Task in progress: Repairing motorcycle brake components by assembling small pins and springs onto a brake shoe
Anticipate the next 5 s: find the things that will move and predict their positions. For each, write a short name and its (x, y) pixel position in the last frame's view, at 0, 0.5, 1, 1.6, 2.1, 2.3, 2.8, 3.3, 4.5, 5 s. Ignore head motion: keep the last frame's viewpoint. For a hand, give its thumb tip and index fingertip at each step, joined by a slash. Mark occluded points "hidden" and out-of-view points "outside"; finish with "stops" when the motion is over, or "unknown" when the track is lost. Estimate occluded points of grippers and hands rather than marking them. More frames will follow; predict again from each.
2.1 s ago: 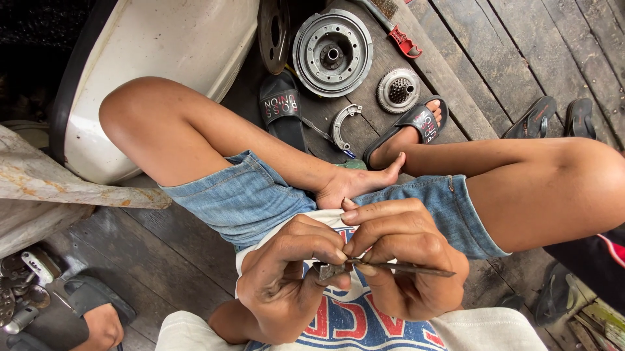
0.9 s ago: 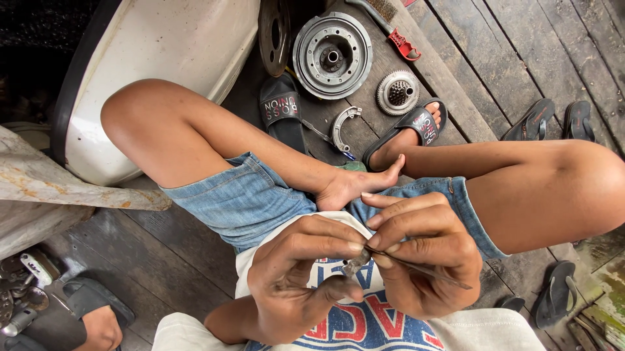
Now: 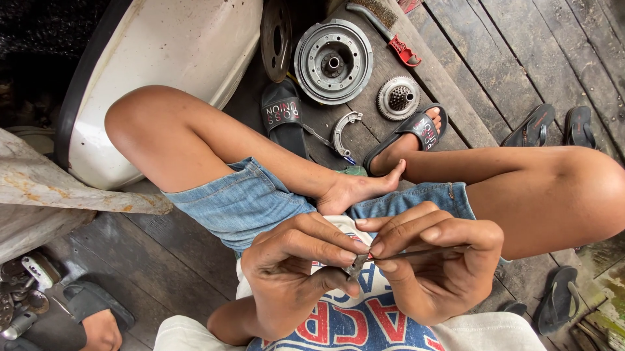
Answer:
small bent metal clip: (356, 266) (358, 268) (356, 270) (350, 268) (349, 268) (348, 267) (347, 267) (339, 271) hidden (336, 271)
thin dark metal blade: (420, 254) (400, 249) (385, 246) (375, 253) (377, 244) (379, 241) (377, 242) (418, 249) (424, 312) (432, 325)
left hand: (361, 285)/(344, 263) (357, 283)/(346, 265) (339, 276)/(344, 272) (349, 269)/(335, 267) (345, 268)/(337, 271) (349, 272)/(336, 269) (341, 267)/(333, 268) (332, 277)/(323, 268) (355, 261)/(365, 233) (344, 283)/(321, 261)
right hand: (387, 257)/(435, 239) (391, 259)/(420, 242) (382, 256)/(407, 238) (371, 261)/(395, 241) (371, 251)/(392, 232) (372, 250)/(390, 231) (370, 254)/(391, 237) (417, 267)/(433, 228) (386, 345)/(421, 284) outside/(416, 297)

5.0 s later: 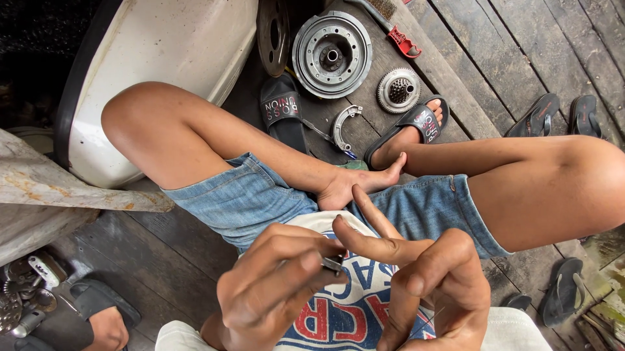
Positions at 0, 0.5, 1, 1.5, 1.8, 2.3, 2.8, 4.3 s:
small bent metal clip: (332, 265) (361, 280) (369, 282) (370, 274) (369, 267) (319, 248) (339, 261) (344, 266)
thin dark metal blade: (430, 320) (431, 329) (421, 331) (426, 337) (414, 322) (390, 245) (372, 252) (369, 250)
left hand: (342, 278)/(315, 255) (353, 276)/(357, 254) (358, 288)/(366, 268) (359, 278)/(356, 262) (362, 274)/(361, 254) (324, 264)/(304, 226) (351, 283)/(330, 243) (329, 267)/(331, 268)
right hand: (399, 348)/(414, 291) outside/(426, 300) outside/(419, 304) outside/(424, 306) (396, 343)/(427, 287) (382, 252)/(401, 233) (369, 259)/(380, 244) (374, 254)/(384, 244)

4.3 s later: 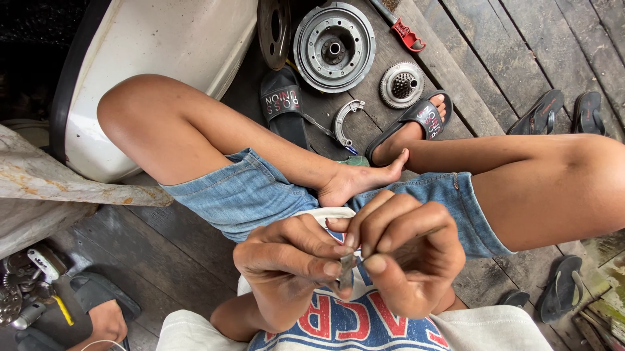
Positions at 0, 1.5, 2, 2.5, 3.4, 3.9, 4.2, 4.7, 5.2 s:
small bent metal clip: (347, 269) (325, 256) (332, 263) (331, 265) (334, 246) (335, 250) (349, 259) (357, 253) (349, 249)
left hand: (332, 270)/(333, 271) (317, 259)/(317, 260) (323, 264)/(322, 273) (318, 266)/(323, 271) (326, 249)/(324, 250) (327, 256)/(327, 254) (336, 264)/(339, 260) (347, 259)/(347, 250) (345, 254)/(340, 245)
right hand: (378, 258)/(388, 248) (349, 256)/(362, 245) (357, 255)/(371, 245) (357, 270)/(367, 258) (356, 240)/(369, 231) (357, 247)/(371, 239) (374, 256)/(386, 246) (377, 269)/(391, 264) (369, 261)/(383, 256)

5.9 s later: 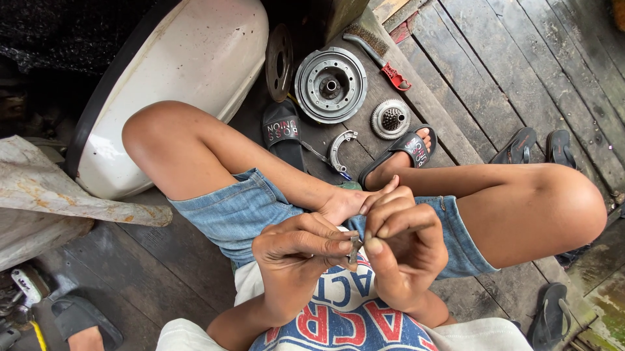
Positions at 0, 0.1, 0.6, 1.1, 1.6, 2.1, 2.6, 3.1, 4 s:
small bent metal clip: (353, 250) (353, 249) (352, 246) (354, 251) (354, 253) (352, 254) (345, 247) (337, 257) (340, 251)
left hand: (344, 253)/(346, 249) (347, 250)/(345, 248) (345, 250)/(345, 246) (347, 259)/(344, 255) (345, 257)/(344, 253) (342, 259)/(341, 254) (339, 256)/(336, 247) (329, 264)/(329, 255) (332, 255)/(329, 251)
right hand: (375, 239)/(386, 237) (373, 240)/(384, 239) (368, 251)/(382, 246) (374, 249)/(385, 244) (376, 245)/(387, 241) (374, 248)/(385, 243) (364, 243)/(376, 239) (362, 246)/(373, 243) (359, 257)/(371, 248)

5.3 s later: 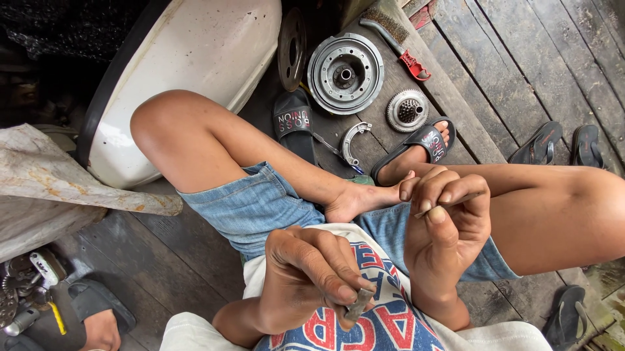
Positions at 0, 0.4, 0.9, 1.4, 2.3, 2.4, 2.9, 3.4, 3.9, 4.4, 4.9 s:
small bent metal clip: (358, 304) (362, 308) (377, 291) (386, 262) (300, 131) hidden hidden hidden hidden hidden hidden
thin dark metal blade: (435, 208) (445, 206) (434, 243) (408, 254) (383, 150) (382, 146) (379, 135) (372, 130) (372, 130) (371, 130) hidden
curved metal brake shoe: (348, 142) (348, 142) (348, 142) (348, 142) (348, 142) (348, 142) (348, 142) (348, 142) (348, 142) (348, 142) (347, 128)
left hand: (346, 301)/(347, 298) (354, 306)/(350, 302) (382, 316)/(367, 280) (382, 269)/(370, 260) (314, 122)/(312, 123) (342, 141)/(327, 148) (315, 135)/(302, 127) (315, 140)/(294, 119) (316, 140)/(294, 121) (293, 126)/(284, 122) (299, 115)/(304, 115)
right hand: (436, 207)/(446, 206) (436, 208)/(447, 206) (435, 248)/(445, 241) (411, 258)/(422, 247) (541, 128)/(558, 129) (452, 108)/(458, 110) (373, 143)/(388, 143) (363, 136)/(373, 138) (362, 137)/(362, 144) (361, 136)/(364, 139) (341, 135)/(356, 135)

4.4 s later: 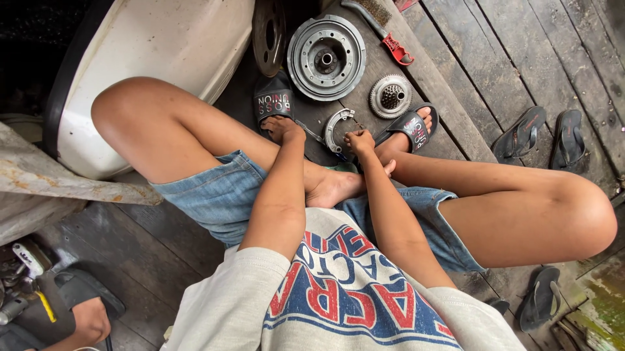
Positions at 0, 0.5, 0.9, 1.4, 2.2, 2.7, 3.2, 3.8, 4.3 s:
small bent metal clip: hidden hidden hidden hidden (304, 105) (329, 194) (343, 249) (350, 255) (340, 265)
curved metal brake shoe: (330, 130) (332, 124) (335, 125) (340, 115) (380, 83) (399, 216) (419, 236) (430, 239) (423, 231)
left hand: (276, 121)/(267, 117) (281, 111)/(287, 111) (287, 122)/(288, 119) (299, 117)/(300, 117) (311, 108)/(302, 102) (326, 202)/(318, 187) (346, 257)/(329, 245) (344, 266)/(329, 262) (352, 284)/(339, 239)
right hand: (347, 133)/(350, 136) (325, 132)/(342, 132) (322, 141)/(335, 135) (323, 131)/(337, 125) (357, 121)/(359, 97) (440, 258)/(396, 257) (459, 274)/(411, 277) (469, 271)/(420, 282) (460, 246)/(421, 276)

